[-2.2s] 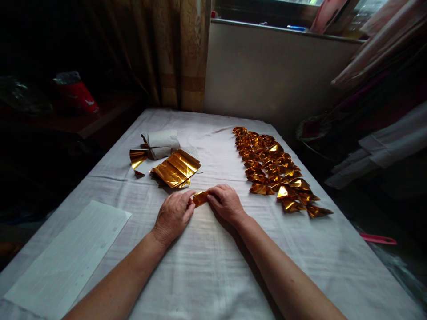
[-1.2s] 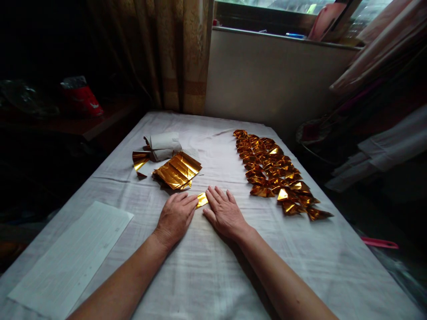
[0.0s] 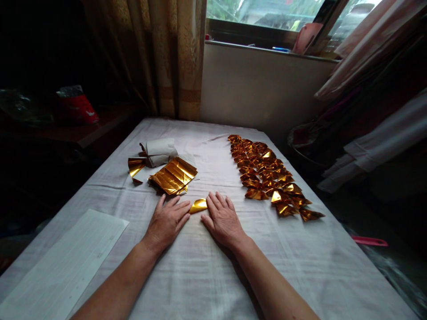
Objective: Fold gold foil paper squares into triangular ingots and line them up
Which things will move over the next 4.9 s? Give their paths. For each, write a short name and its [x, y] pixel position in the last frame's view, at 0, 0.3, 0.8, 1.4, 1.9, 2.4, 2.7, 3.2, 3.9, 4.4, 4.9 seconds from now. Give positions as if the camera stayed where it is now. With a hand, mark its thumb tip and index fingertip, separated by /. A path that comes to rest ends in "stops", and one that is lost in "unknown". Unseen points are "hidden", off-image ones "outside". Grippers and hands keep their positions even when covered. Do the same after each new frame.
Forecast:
left hand: [188, 214]/[193, 205] [190, 213]/[198, 205] [190, 214]/[199, 208] [199, 222]/[202, 210] [195, 217]/[199, 209] [194, 215]/[199, 208] [194, 211]/[198, 208] [194, 210]/[197, 206] [194, 210]/[196, 205] [190, 208]/[191, 204] [190, 208]/[189, 209]
right hand: [202, 215]/[205, 197] [201, 215]/[205, 197] [198, 221]/[197, 202] [201, 218]/[201, 201] [201, 216]/[202, 198] [205, 220]/[204, 203] [207, 219]/[204, 206] [212, 210]/[208, 205] stops

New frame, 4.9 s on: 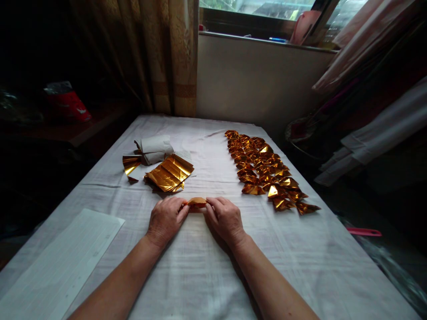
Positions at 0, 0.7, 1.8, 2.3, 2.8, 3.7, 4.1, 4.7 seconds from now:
gold foil ingot: [197, 204] [197, 207] [195, 207] [196, 208] [200, 209] [256, 200] stops
right hand: [208, 204]/[204, 202] [208, 204]/[207, 208] [206, 206]/[206, 213] [207, 206]/[206, 212] [211, 209]/[212, 213] [271, 196]/[269, 200] [272, 196]/[270, 199] [274, 194]/[271, 195]

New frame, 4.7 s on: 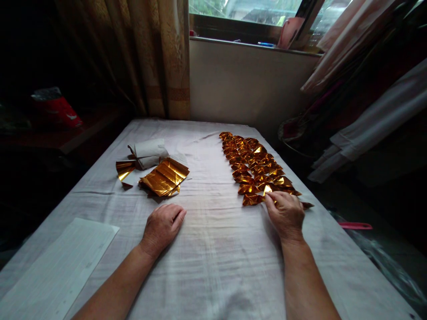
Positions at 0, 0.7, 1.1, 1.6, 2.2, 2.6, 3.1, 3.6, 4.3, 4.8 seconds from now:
white-backed gold foil sheet: [165, 176] [165, 176] [165, 176] [164, 176] [163, 177] [164, 177] [164, 177] [183, 195] [204, 190] [203, 210]
left hand: [184, 211]/[182, 217] [169, 199]/[168, 193] [160, 196]/[160, 190] [158, 197]/[159, 189] [156, 199]/[157, 199] [161, 198]/[156, 202] [154, 195]/[154, 195] [177, 213]/[181, 213] [177, 211]/[175, 197] [199, 242]/[200, 213]
right hand: [268, 194]/[266, 195] [215, 213]/[213, 216] [215, 213]/[213, 216] [215, 213]/[213, 215] [215, 213]/[213, 214] [215, 213]/[212, 214] [215, 213]/[212, 215] [212, 211]/[209, 199] [221, 201]/[217, 200] [220, 210]/[217, 207]

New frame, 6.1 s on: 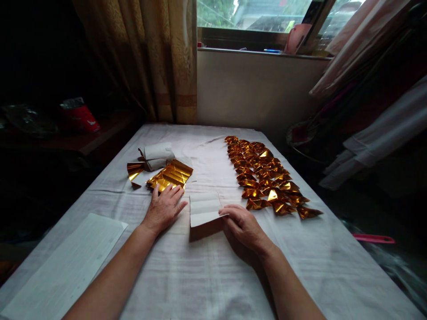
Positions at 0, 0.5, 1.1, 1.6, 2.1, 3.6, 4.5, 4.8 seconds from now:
left hand: [185, 201]/[185, 191] [194, 216]/[188, 191] [209, 233]/[211, 210] [204, 204]/[205, 198] [199, 199]/[198, 202] [200, 202]/[201, 203] [202, 218]/[201, 205] [196, 221]/[201, 205]
right hand: [227, 217]/[219, 218] [221, 204]/[216, 205] [220, 204]/[219, 196] [218, 204]/[217, 204] [220, 201]/[220, 196] [210, 205]/[212, 207] [213, 215]/[214, 215] [220, 216]/[218, 216]

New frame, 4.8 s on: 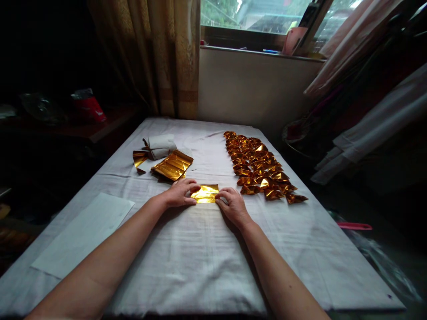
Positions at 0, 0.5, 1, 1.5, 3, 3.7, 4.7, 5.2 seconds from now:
white-backed gold foil sheet: [206, 194] [205, 195] [208, 193] [210, 193] [209, 187] [209, 180] [204, 185] [205, 187]
left hand: [195, 203]/[200, 190] [190, 202]/[199, 191] [188, 202]/[198, 189] [212, 217]/[215, 201] [198, 194]/[194, 197] [211, 191]/[212, 187] [197, 187]/[193, 174] [199, 193]/[201, 190]
right hand: [217, 199]/[215, 199] [218, 199]/[212, 191] [209, 216]/[212, 199] [210, 216]/[214, 198] [223, 195]/[221, 188] [217, 191]/[216, 177] [217, 182]/[224, 168] [212, 194]/[210, 186]

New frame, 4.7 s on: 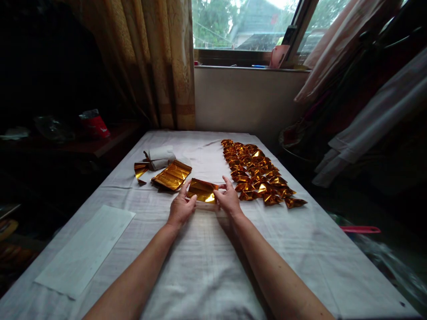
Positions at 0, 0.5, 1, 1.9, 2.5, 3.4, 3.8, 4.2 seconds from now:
left hand: [195, 195]/[192, 182] [198, 201]/[200, 198] [194, 199]/[192, 201] [194, 198]/[191, 199] [202, 201]/[206, 196] [195, 209]/[200, 201] stops
right hand: [215, 190]/[221, 176] [211, 201]/[209, 194] [215, 197]/[214, 200] [201, 207]/[197, 197] [209, 212]/[211, 197] [215, 206]/[213, 194] [215, 197]/[216, 189] [216, 199]/[214, 192]

